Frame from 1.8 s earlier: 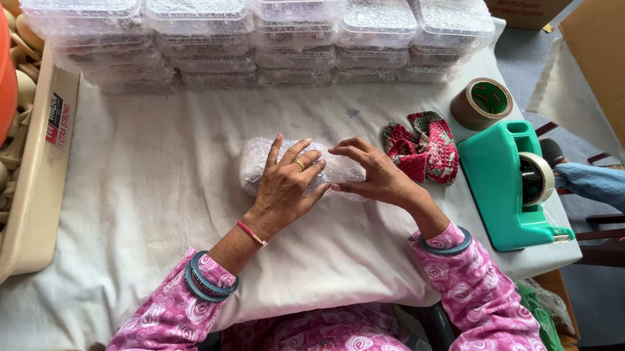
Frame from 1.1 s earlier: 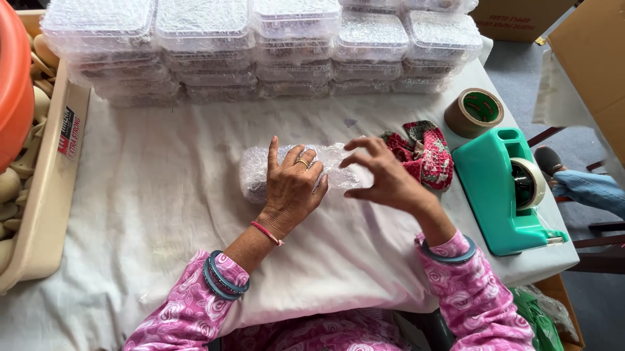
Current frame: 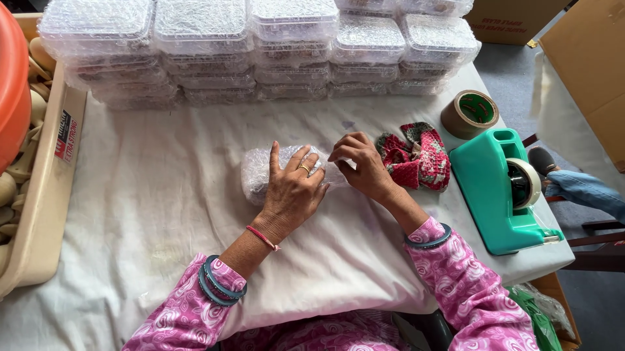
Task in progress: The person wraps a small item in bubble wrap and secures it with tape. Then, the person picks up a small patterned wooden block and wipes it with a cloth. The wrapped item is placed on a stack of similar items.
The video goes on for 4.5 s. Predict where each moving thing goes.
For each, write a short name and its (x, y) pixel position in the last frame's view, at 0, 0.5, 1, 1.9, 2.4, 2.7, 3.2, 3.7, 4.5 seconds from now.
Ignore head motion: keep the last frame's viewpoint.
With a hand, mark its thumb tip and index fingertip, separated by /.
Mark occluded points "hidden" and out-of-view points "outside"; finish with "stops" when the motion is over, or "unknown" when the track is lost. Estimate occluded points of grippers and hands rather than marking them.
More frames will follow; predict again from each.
bubble-wrapped clear plastic box: (290, 174) (294, 174) (292, 173) (288, 172) (281, 172) (275, 172) (269, 174) (263, 175) (256, 177)
left hand: (326, 187)/(321, 171) (330, 177)/(326, 172) (331, 177)/(327, 169) (329, 182)/(322, 154) (329, 174)/(320, 139) (312, 163)/(299, 125) (295, 204)/(294, 166) (309, 215)/(304, 170) (306, 214)/(286, 174)
right hand: (338, 163)/(332, 158) (336, 177)/(332, 159) (336, 166)/(347, 151) (333, 139)/(333, 143) (335, 140)/(323, 140) (322, 167)/(314, 145) (309, 177)/(301, 149) (304, 176)/(288, 158) (287, 173)/(266, 134)

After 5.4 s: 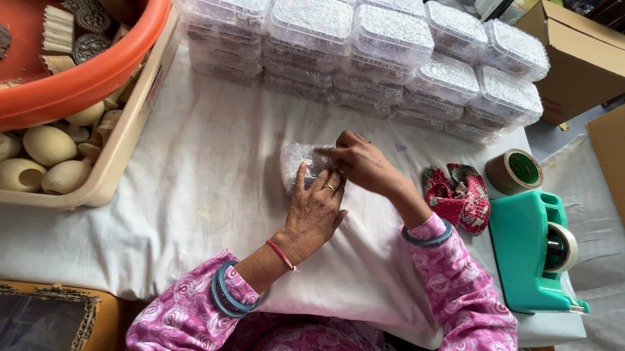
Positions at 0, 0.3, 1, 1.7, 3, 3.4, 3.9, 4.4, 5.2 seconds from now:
bubble-wrapped clear plastic box: (312, 169) (314, 168) (318, 168) (324, 171) (352, 178) (355, 177) (348, 177) (354, 175) (354, 176)
piece of clear tape: hidden hidden hidden hidden hidden hidden hidden (561, 291) (569, 319)
left hand: (345, 211)/(341, 172) (344, 210)/(341, 173) (348, 206)/(343, 170) (309, 201)/(308, 136) (363, 161)/(375, 158) (368, 163)/(375, 158) (365, 175)/(367, 160) (372, 175)/(373, 160) (369, 176)/(372, 159)
right hand: (333, 163)/(316, 150) (346, 160)/(330, 151) (350, 172)/(346, 152) (350, 176)/(363, 153) (391, 181)/(377, 162) (457, 222)/(459, 205) (591, 293)/(588, 291) (565, 295)/(561, 297) (572, 324)/(574, 322)

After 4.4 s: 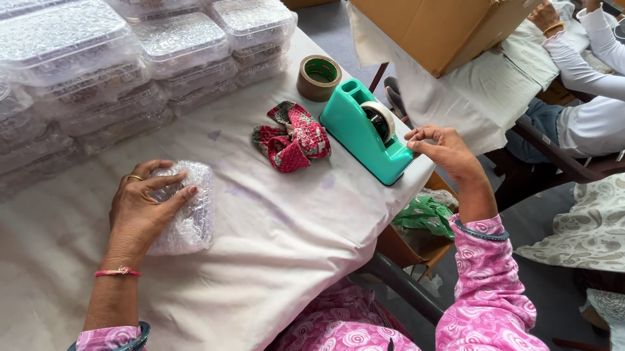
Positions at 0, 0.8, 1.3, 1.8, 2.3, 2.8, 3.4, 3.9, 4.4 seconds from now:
bubble-wrapped clear plastic box: (179, 208) (179, 208) (182, 207) (186, 209) (187, 210) (191, 207) (192, 203) (187, 202) (184, 200)
piece of clear tape: (406, 144) (425, 159) (427, 157) (322, 166) (197, 176) (196, 180) (216, 186) hidden hidden
left hand: (196, 192)/(185, 176) (194, 195)/(183, 176) (197, 192)/(187, 176) (195, 193)/(185, 178) (200, 192)/(191, 177) (200, 190)/(193, 174) (199, 187)/(193, 169) (141, 182)/(141, 180) (150, 180)/(142, 167)
right hand: (410, 146)/(410, 148) (428, 162)/(428, 159) (431, 159)/(441, 157) (337, 180)/(341, 167) (201, 169)/(207, 165) (198, 175)/(211, 170) (224, 183)/(244, 190) (209, 164)/(219, 167) (208, 180)/(204, 162)

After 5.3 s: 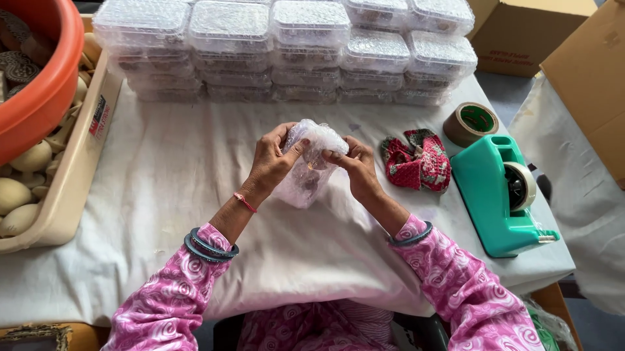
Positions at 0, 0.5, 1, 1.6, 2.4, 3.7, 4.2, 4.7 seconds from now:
bubble-wrapped clear plastic box: (309, 164) (332, 131) (309, 147) (312, 141) (309, 146) (305, 148) (305, 150) (306, 133)
left hand: (308, 141)/(306, 127) (275, 116)/(278, 107) (289, 152)/(292, 147) (296, 151)/(285, 133) (292, 153)/(288, 134) (275, 138)/(280, 135) (276, 138)/(279, 137) (302, 155)/(273, 120)
right hand: (326, 155)/(327, 148) (334, 145)/(350, 121) (301, 181)/(300, 156) (339, 136)/(335, 139) (337, 148)/(335, 143) (333, 155)/(325, 145) (332, 156)/(327, 147) (332, 148)/(327, 137)

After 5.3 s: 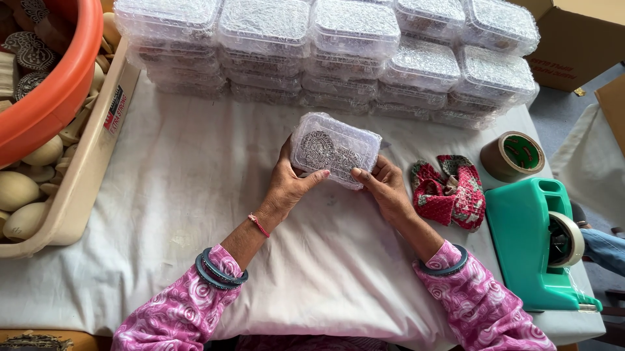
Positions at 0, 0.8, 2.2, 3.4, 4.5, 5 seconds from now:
bubble-wrapped clear plastic box: (335, 150) (331, 154) (339, 161) (370, 141) (479, 43) (438, 38)
left hand: (328, 173)/(304, 131) (318, 157)/(306, 148) (321, 164)/(311, 157) (319, 151)/(326, 147) (335, 176)/(339, 173) (335, 177)/(340, 175)
right hand: (358, 171)/(355, 159) (353, 175)/(351, 161) (356, 172)/(357, 157) (377, 169)/(378, 139) (470, 73)/(494, 36) (432, 67)/(445, 29)

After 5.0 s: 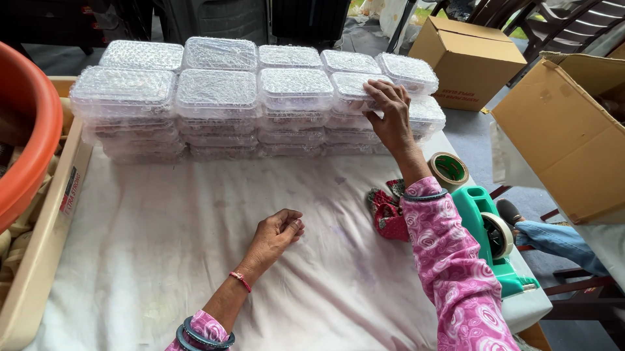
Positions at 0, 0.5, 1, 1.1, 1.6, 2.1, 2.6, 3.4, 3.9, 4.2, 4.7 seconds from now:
right hand: (362, 113)/(365, 84) (352, 106)/(357, 89) (373, 116)/(396, 87) (376, 115)/(390, 89) (378, 117)/(387, 96) (343, 119)/(345, 86) (342, 117)/(339, 88) (334, 109)/(347, 86) (372, 114)/(388, 90) (371, 116)/(390, 89) (348, 135)/(357, 111)

